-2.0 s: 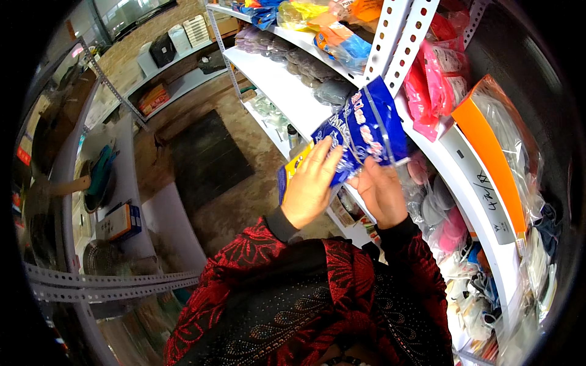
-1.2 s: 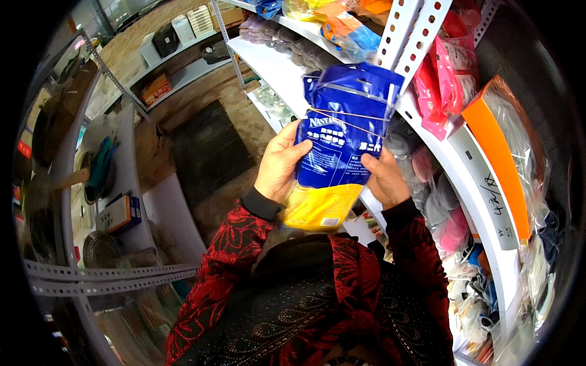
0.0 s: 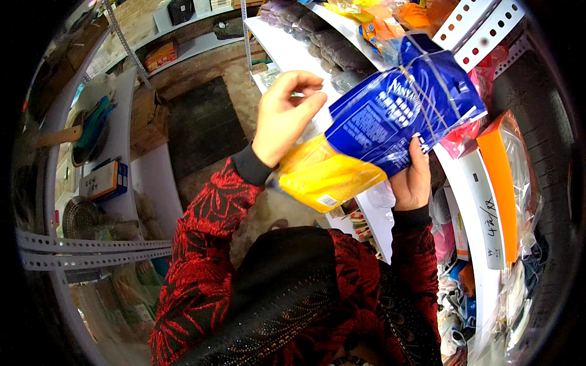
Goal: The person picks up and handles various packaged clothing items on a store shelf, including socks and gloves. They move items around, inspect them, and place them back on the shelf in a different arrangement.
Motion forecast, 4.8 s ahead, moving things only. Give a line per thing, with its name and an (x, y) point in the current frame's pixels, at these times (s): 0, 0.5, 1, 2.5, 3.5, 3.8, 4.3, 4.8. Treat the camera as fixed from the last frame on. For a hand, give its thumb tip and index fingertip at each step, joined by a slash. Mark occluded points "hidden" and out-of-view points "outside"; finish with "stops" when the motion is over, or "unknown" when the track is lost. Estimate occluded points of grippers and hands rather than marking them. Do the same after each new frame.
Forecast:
bundle of blue and yellow rubber glove packs: (377, 128) (383, 123) (389, 121) (338, 141) (498, 267) (508, 253) (513, 255) (515, 252)
pack of pink rubber gloves: (481, 91) (481, 91) (481, 91) (481, 91) (488, 101) (482, 99) (500, 135) (499, 133)
left hand: (325, 99)/(320, 83) (306, 154)/(316, 150) (277, 147)/(297, 129) (332, 166)/(329, 139) (476, 108)/(462, 90) (469, 103)/(471, 87) (473, 160)/(490, 152) (479, 181)/(494, 174)
right hand: (416, 138)/(405, 119) (429, 126)/(413, 114) (437, 125)/(423, 111) (358, 177)/(362, 155) (486, 280)/(497, 268) (489, 271)/(499, 260) (498, 273)/(503, 261) (500, 271)/(506, 263)

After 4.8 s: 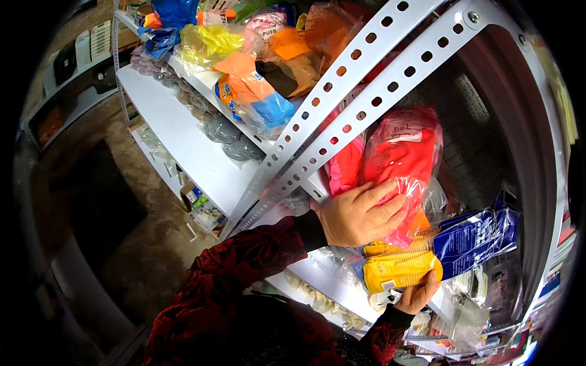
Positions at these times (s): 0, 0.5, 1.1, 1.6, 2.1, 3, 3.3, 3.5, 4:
bundle of blue and yellow rubber glove packs: (444, 249) (441, 250) (438, 239) (434, 238) (420, 258) (422, 278) (429, 292) (436, 304) (426, 316)
pack of pink rubber gloves: (401, 165) (400, 146) (378, 134) stops
left hand: (385, 224)/(402, 212) (377, 183)/(394, 167) (372, 191)/(384, 163) (352, 212)/(374, 199) (374, 257)/(378, 245) (376, 269)/(385, 260) (361, 293)/(371, 281) (363, 313)/(381, 302) (367, 362)/(381, 364)
right hand: (434, 272)/(437, 260) (433, 271)/(440, 258) (426, 268)/(433, 256) (423, 267)/(431, 255) (412, 283)/(418, 272) (415, 300)/(420, 291) (423, 312)/(430, 304) (428, 324)/(434, 317) (406, 324)/(409, 316)

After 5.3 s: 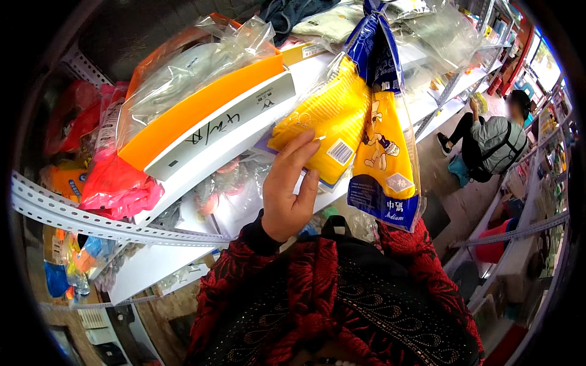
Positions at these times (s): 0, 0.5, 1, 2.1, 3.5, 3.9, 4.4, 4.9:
bundle of blue and yellow rubber glove packs: (362, 105) (354, 98) (367, 103) (395, 147) (384, 178) (376, 180) (371, 180) (358, 181)
left hand: (314, 173)/(315, 142) (300, 161)/(295, 137) (328, 113)/(331, 105) (392, 147)/(402, 156) (390, 180)/(399, 187) (385, 180)/(394, 187) (379, 182)/(390, 187) (376, 175)/(390, 179)
right hand: (379, 127)/(370, 119) (379, 113)/(366, 103) (383, 133)/(379, 119) (412, 206)/(422, 175) (429, 185)/(433, 184) (416, 178)/(411, 181) (420, 179)/(417, 173) (394, 185)/(399, 165)

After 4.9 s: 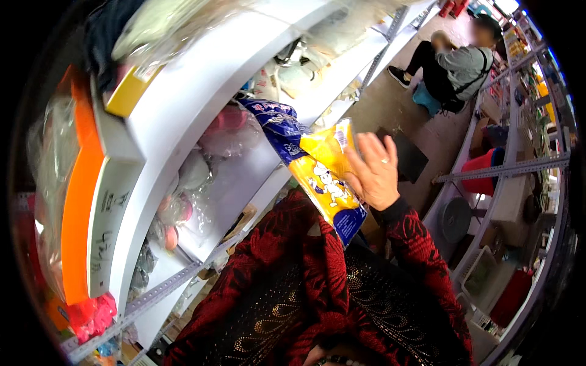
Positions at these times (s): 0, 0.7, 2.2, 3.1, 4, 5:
bundle of blue and yellow rubber glove packs: (307, 163) (328, 164) hidden (59, 251) (78, 329) (78, 329)
orange shoebox of packaged socks: (69, 188) (69, 188) hidden (52, 220) (60, 179) (64, 185)
left hand: (327, 149)/(345, 149) (305, 145)/(323, 145) unknown
right hand: (348, 171)/(349, 146) (360, 191)/(355, 157) unknown

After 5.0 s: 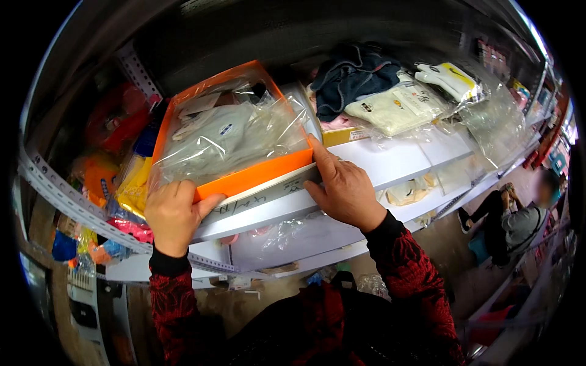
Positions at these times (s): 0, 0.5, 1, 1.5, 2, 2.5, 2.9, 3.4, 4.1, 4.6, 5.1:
orange shoebox of packaged socks: (229, 135) (240, 133) (210, 139) stops
left hand: (219, 196)/(190, 200) (219, 196)/(200, 190) (226, 165)/(228, 142) (241, 163)/(246, 141) (429, 310)/(453, 293) (417, 253)/(418, 262) (424, 240)/(418, 250) (377, 211)/(388, 226) (349, 241)/(356, 246) (351, 244)/(357, 248) (342, 241)/(347, 244)
right hand: (310, 186)/(316, 137) (314, 185)/(324, 140) (291, 192)/(302, 147) (297, 189)/(306, 151) (439, 202)/(436, 200) (446, 245)/(445, 249) (425, 253)/(426, 260) (496, 269)/(487, 255) (445, 244)/(436, 240) (435, 247)/(428, 245) (410, 252)/(404, 252)

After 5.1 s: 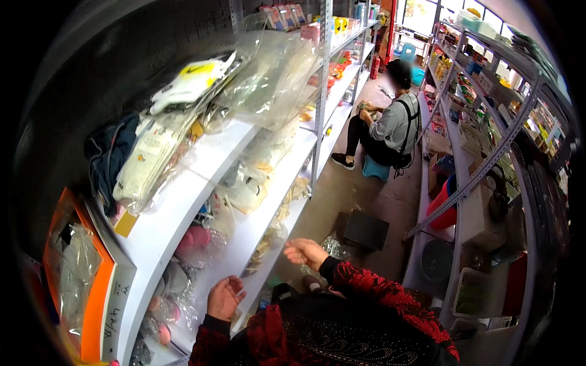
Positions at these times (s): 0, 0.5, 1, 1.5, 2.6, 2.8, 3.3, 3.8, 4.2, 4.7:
left hand: (226, 280)/(232, 279) (255, 281)/(252, 274) (151, 356)/(134, 321) outside (163, 299)/(156, 273) (240, 272)/(241, 263) (260, 268)/(256, 261) (148, 241)/(131, 222) (146, 230)/(128, 213) (144, 240)/(123, 226)
right hand: (292, 242)/(288, 244) (264, 250)/(263, 253) (258, 269)/(258, 271) (268, 276)/(271, 279) (276, 270)/(277, 273) (280, 269)/(282, 271) (266, 277)/(260, 270) (270, 257)/(266, 254) (268, 253)/(266, 253) (266, 259)/(264, 261)

